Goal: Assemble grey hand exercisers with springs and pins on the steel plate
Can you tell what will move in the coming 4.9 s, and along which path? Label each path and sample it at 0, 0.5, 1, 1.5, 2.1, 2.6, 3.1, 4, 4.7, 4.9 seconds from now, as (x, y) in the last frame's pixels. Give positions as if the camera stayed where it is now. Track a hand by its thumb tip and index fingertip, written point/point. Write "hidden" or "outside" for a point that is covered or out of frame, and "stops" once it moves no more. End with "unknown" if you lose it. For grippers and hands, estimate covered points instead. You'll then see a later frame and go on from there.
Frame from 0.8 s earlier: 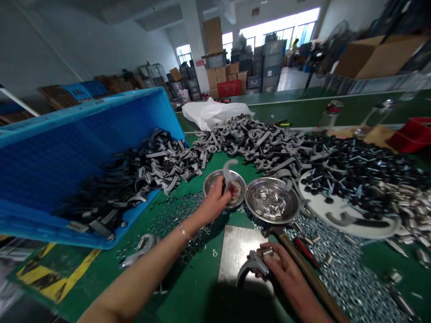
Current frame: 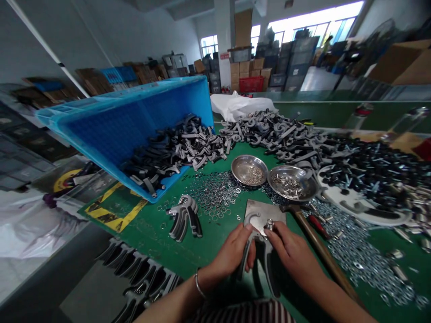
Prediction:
wooden-handled hammer: (315, 242) (315, 242) (315, 242) (315, 242) (315, 242) (315, 242) (315, 242) (309, 231) (292, 234) (345, 252)
grey exerciser handle with spring: (268, 254) (268, 259) (269, 260) (263, 258) (257, 232) (257, 232) (259, 230) (266, 230) (262, 228) (259, 216)
grey hooked exerciser handle: (248, 240) (251, 239) (252, 242) (262, 234) (259, 216) (259, 216) (262, 215) (262, 215) (257, 218) (250, 208)
left hand: (252, 225)/(260, 245) (258, 248)/(261, 239) (260, 257)/(260, 234) (271, 253)/(265, 232) (288, 185)/(288, 187) (282, 187)/(280, 188) (263, 217)/(259, 217) (263, 233)/(267, 220) (261, 232)/(257, 204) (258, 219)/(255, 203)
right hand: (268, 231)/(268, 234) (266, 242)/(265, 247) (268, 245)/(266, 251) (269, 232)/(265, 231) (296, 185)/(292, 186) (293, 196)/(292, 199) (277, 213)/(278, 220) (302, 231)/(302, 226) (287, 234)/(285, 240) (334, 237)/(325, 241)

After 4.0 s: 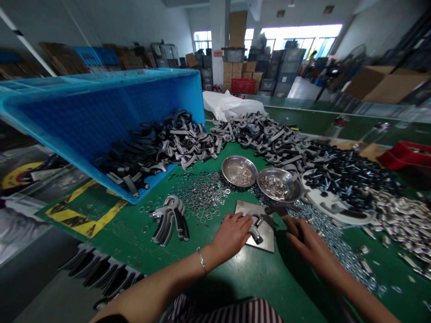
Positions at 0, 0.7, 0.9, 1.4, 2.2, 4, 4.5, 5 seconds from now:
wooden-handled hammer: (294, 231) (278, 235) (323, 250) (345, 249) stops
red-handled screwdriver: (301, 227) (301, 227) (301, 227) (291, 236) (273, 207) (286, 226) stops
grey exerciser handle with spring: (254, 231) (250, 230) (247, 218) (240, 224) (244, 220) (243, 229) stops
grey hooked exerciser handle: (251, 217) (245, 220) (239, 211) (256, 227) (257, 233) stops
left hand: (252, 235)/(255, 222) (250, 234)/(246, 206) (247, 221)/(244, 205) (241, 220)/(233, 225) (248, 226)/(245, 216) unknown
right hand: (287, 232)/(288, 227) (274, 236)/(272, 241) (315, 237)/(307, 240) (292, 241)/(295, 244) (265, 202)/(265, 205) (245, 179)/(244, 180) (256, 185)/(255, 186) (251, 219)/(251, 221)

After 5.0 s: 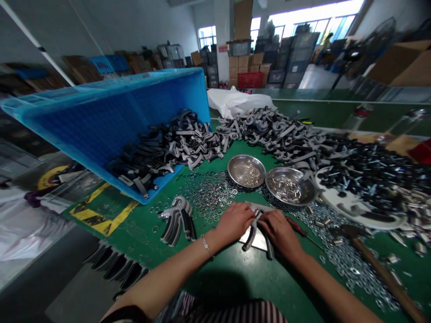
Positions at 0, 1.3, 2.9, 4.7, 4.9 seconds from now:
wooden-handled hammer: (369, 258) (369, 258) (369, 258) (295, 230) (307, 245)
grey exerciser handle with spring: (252, 231) (249, 238) (249, 228) (248, 222) (248, 226)
left hand: (254, 219)/(253, 219) (259, 221)/(256, 221) (246, 205)/(251, 206) (245, 208)/(248, 208) (264, 212)/(264, 210)
right hand: (259, 222)/(259, 223) (272, 225)/(272, 229) (264, 227)/(256, 222) (294, 231)/(290, 249) (309, 243)/(301, 256)

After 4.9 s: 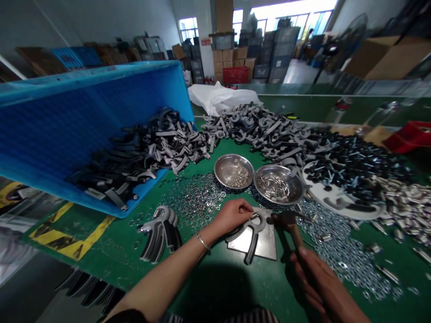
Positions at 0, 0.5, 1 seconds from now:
right hand: (300, 246)/(292, 259) (297, 255)/(291, 265) (303, 254)/(295, 263)

